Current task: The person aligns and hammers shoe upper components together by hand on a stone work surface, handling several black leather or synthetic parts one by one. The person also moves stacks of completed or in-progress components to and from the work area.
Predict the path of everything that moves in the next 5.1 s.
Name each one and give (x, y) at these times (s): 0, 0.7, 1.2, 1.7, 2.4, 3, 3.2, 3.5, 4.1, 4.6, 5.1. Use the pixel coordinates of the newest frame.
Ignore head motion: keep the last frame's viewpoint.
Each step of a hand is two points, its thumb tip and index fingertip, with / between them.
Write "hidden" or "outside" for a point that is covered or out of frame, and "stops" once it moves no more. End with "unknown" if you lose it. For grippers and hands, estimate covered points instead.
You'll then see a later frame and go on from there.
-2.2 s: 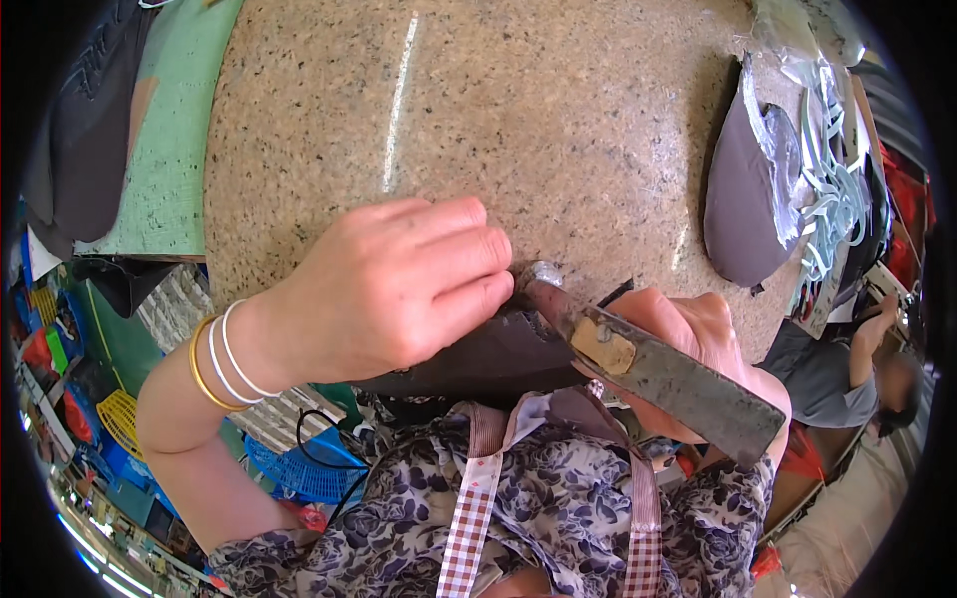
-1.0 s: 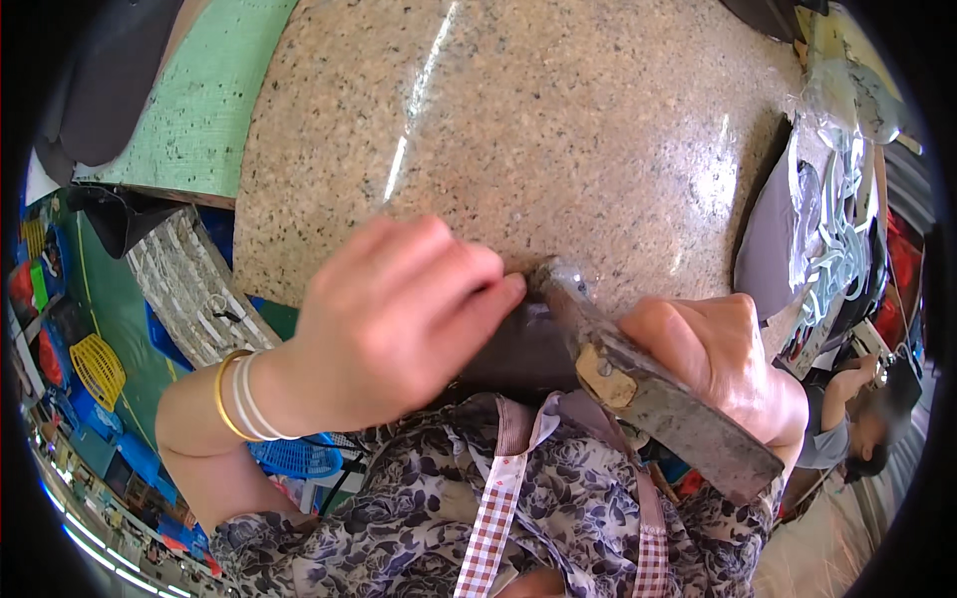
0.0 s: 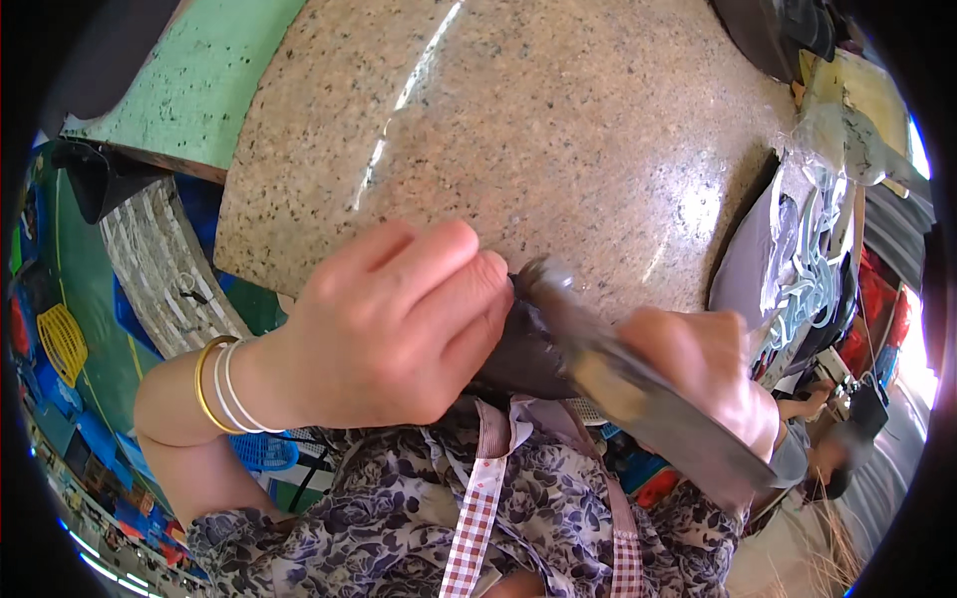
metal hammer with wooden handle: (628, 392) (613, 375) (632, 362) (600, 375) (847, 236) (785, 41) (808, 52) (814, 280) (629, 403) (608, 427) (645, 392)
dark leather shoe upper: (520, 356) (500, 352) (526, 352) (506, 370) (784, 251) stops
dark leather shoe upper: hidden hidden hidden hidden outside hidden hidden (529, 318) (513, 380) (517, 357) (520, 354)
left hand: (484, 299)/(488, 279) (445, 304)/(469, 279) (465, 346)/(481, 301) (472, 354)/(496, 344) (726, 56)/(749, 38) unknown
right hand: (598, 381)/(622, 351) (589, 383)/(606, 340) (577, 379)/(609, 342) (603, 378)/(613, 333) (833, 217)/(835, 202) (763, 39)/(758, 43) (788, 53)/(782, 67) (785, 273)/(781, 253) (608, 416)/(635, 383) (599, 418)/(619, 398) (599, 401)/(637, 370)

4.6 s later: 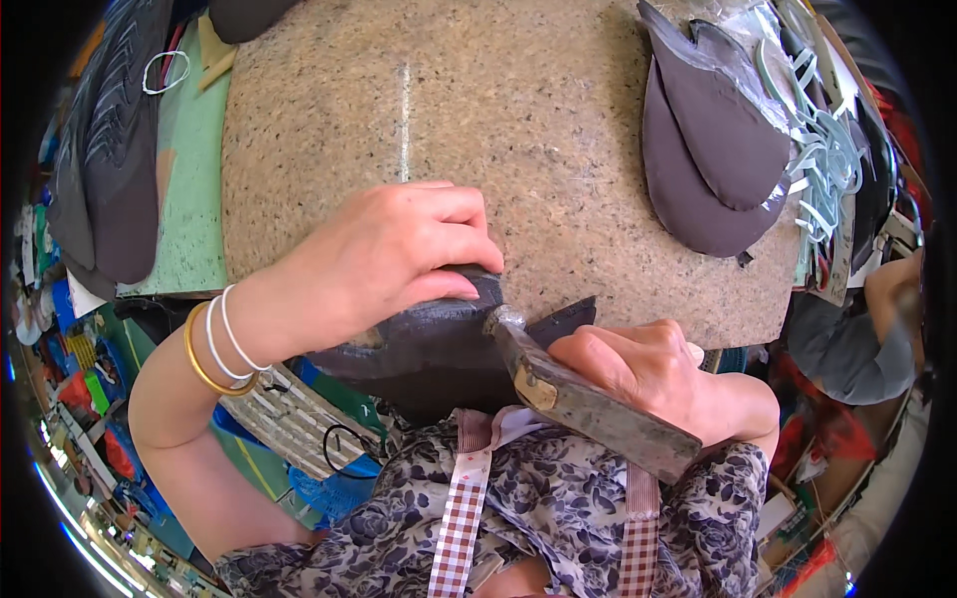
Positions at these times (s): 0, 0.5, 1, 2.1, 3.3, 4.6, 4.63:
metal hammer with wooden handle: (568, 401) (604, 353) (591, 353) (583, 338) (545, 316) (792, 249) (762, 238)
dark leather shoe upper: (437, 356) (439, 341) (427, 341) (418, 345) (416, 366) (737, 185) (737, 185)
left hand: (470, 294)/(487, 263) (444, 298)/(478, 278) (443, 297)/(461, 278) (416, 300)/(413, 282) (410, 342)/(385, 304) outside outside
right hand: (559, 394)/(568, 368) (556, 376)/(582, 332) (553, 372)/(574, 331) (523, 321)/(545, 299) (514, 340)/(508, 288) (779, 255)/(791, 228) (731, 245)/(738, 212)

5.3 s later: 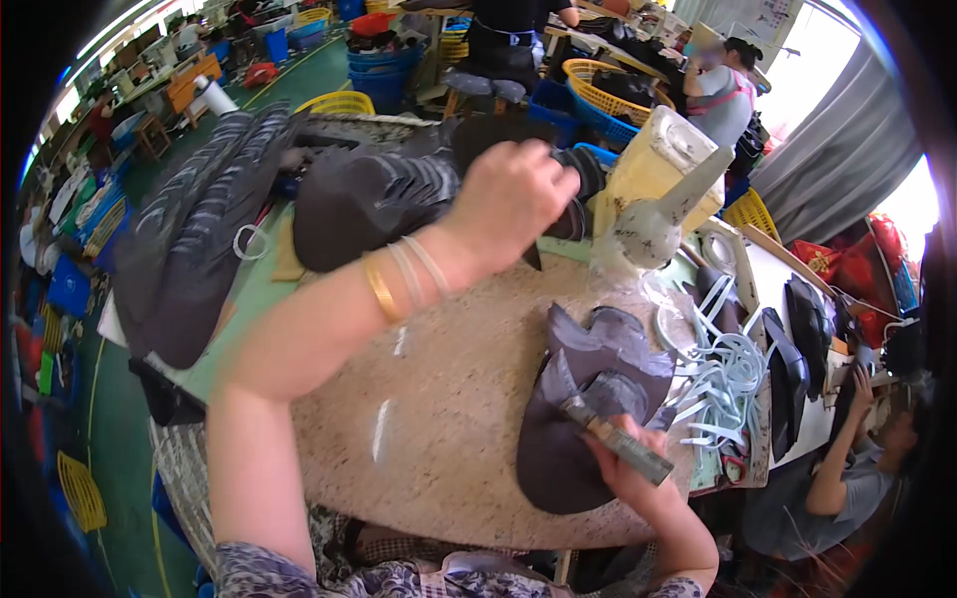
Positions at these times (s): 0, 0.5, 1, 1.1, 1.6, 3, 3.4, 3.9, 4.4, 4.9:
metal hammer with wooden handle: (613, 438) (565, 511) (466, 572) (465, 573) (489, 545) (455, 518) (439, 514) (437, 497) (430, 503) (439, 486)
dark leather shoe upper: (501, 142) (401, 554) (380, 532) (383, 527) (386, 527) (370, 517) (361, 513) stops
left hand: (552, 213)/(560, 190) (398, 504)/(406, 478) (410, 490)/(428, 479) (409, 488)/(428, 476) (398, 493)/(420, 485) (367, 482)/(377, 472) (362, 481)/(363, 467) (360, 485)/(357, 470) (366, 499)/(365, 473) (357, 501)/(352, 482)
right hand: (588, 438)/(607, 435) (529, 518)/(532, 502) (473, 566)/(475, 552) (471, 566)/(475, 552) (465, 546)/(480, 527) (440, 523)/(453, 502) (432, 520)/(435, 497) (418, 515)/(422, 488) (413, 504)/(416, 486) (419, 506)/(428, 479)

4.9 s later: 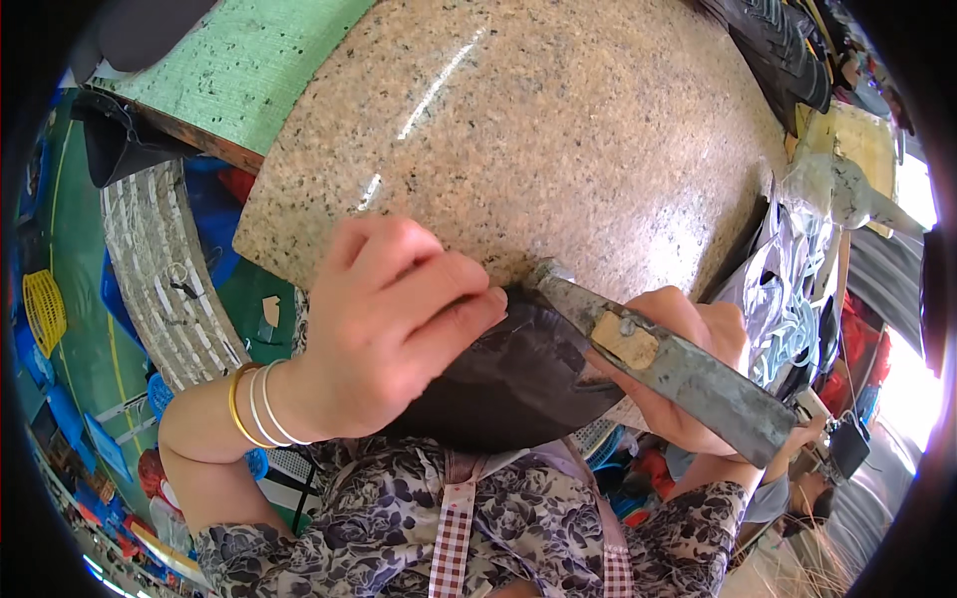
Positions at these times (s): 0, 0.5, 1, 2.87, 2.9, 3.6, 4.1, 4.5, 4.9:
metal hammer with wooden handle: (643, 353) (635, 352) (698, 400) (602, 439) (606, 433) (657, 420) (765, 447) (816, 231) (804, 123)
dark leather shoe upper: (511, 381) (534, 386) (518, 403) (471, 371) (471, 370) (487, 381) (773, 317) (763, 313) (763, 313)
dark leather shoe upper: hidden hidden hidden hidden hidden hidden outside outside (728, 22)
left hand: (466, 332)/(486, 305) (478, 371)/(499, 340) (518, 363)/(545, 339) (554, 325)/(586, 332) (551, 325)/(583, 332) (531, 353)/(578, 328) (788, 242)/(820, 248) outside (672, 62)/outside
right hand: (591, 368)/(624, 334) (585, 363)/(610, 336) (636, 402)/(667, 380) (577, 433)/(609, 418) (579, 430)/(612, 417) (626, 414)/(647, 404) (759, 448)/(760, 434) (796, 227)/(787, 214) (782, 109)/(778, 101)

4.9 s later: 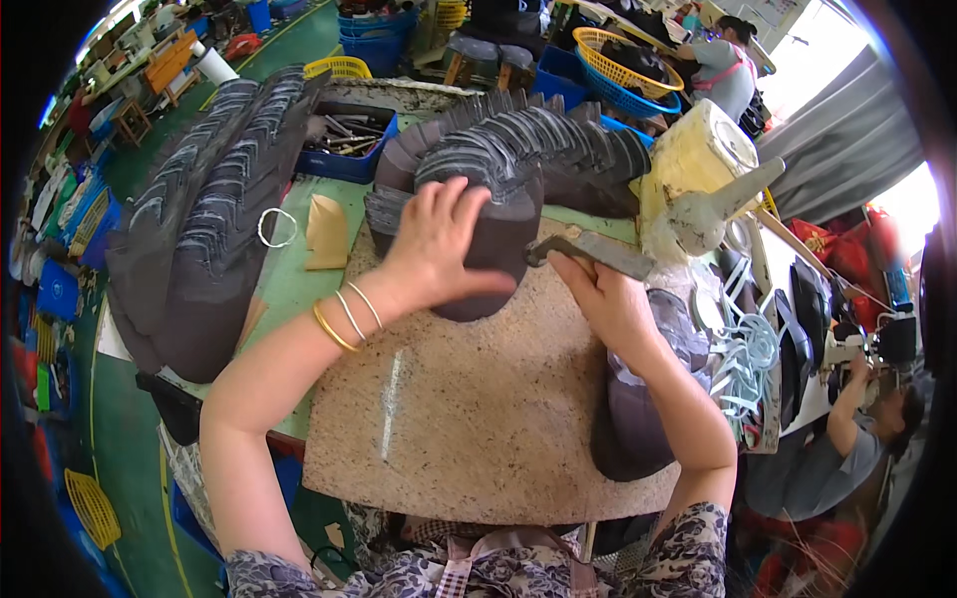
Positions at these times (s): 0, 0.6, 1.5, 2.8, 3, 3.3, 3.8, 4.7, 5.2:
metal hammer with wooden handle: (589, 248) (577, 249) (616, 466) (560, 533) (562, 529) (559, 523) (553, 521) (524, 494) (515, 491)
dark leather shoe upper: (481, 254) (473, 217) (458, 482) (459, 518) (459, 509) (460, 507) (467, 521) (443, 514) (452, 519)
left hand: (495, 279)/(483, 194) (479, 244)/(459, 229) (500, 574)/(498, 530) (472, 482)/(498, 474) (467, 485)/(494, 473) (461, 480)/(484, 468) (457, 480)/(475, 467) (432, 483)/(427, 472) (429, 496)/(425, 480)
right hand: (560, 263)/(565, 250) (539, 258)/(544, 251) (569, 478)/(569, 459) (541, 537)/(549, 510) (544, 538)/(550, 509) (542, 525)/(547, 503) (535, 513)/(543, 496) (510, 505)/(507, 485) (496, 508)/(501, 482)

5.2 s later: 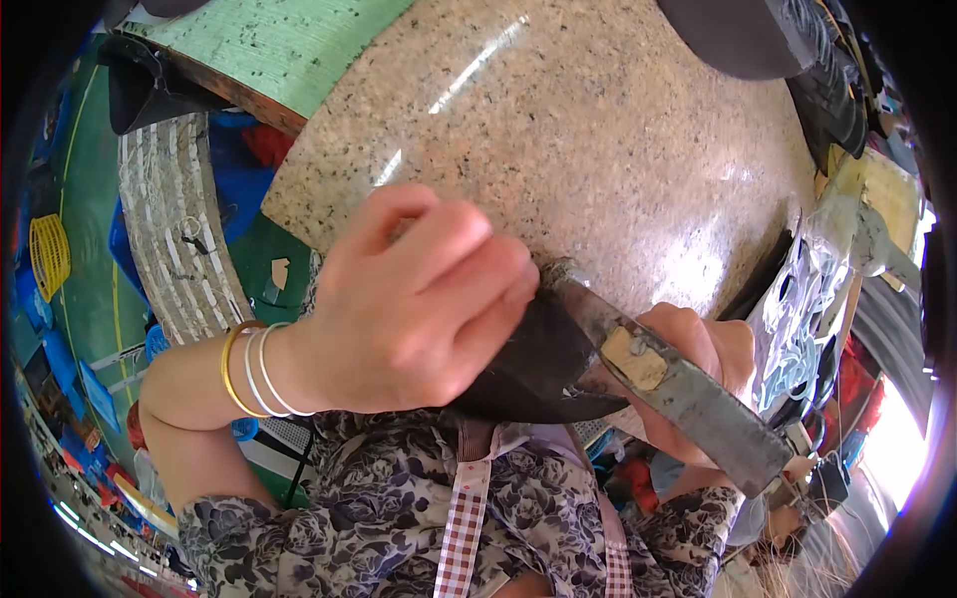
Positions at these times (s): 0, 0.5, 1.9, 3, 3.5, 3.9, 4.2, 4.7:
metal hammer with wooden handle: (650, 371) (660, 360) (833, 95) (655, 418) (633, 427) (641, 404) (641, 407) (672, 390)
dark leather shoe upper: (531, 366) (549, 364) (774, 330) stops
dark leather shoe upper: (730, 33) (730, 33) outside (551, 389) (528, 363) (513, 359) (522, 367) (529, 356)
left hand: (502, 303)/(523, 278) (498, 332)/(516, 296) (726, 23)/outside (574, 302)/(643, 273) (573, 296)/(616, 293) (556, 300)/(611, 303) (564, 300)/(616, 306) (552, 289)/(579, 278)
right hand: (604, 379)/(634, 342) (607, 379)/(637, 337) (808, 77)/(801, 72) (622, 416)/(644, 398) (606, 435)/(632, 404) (613, 406)/(637, 386) (614, 400)/(634, 383) (640, 381)/(665, 365)

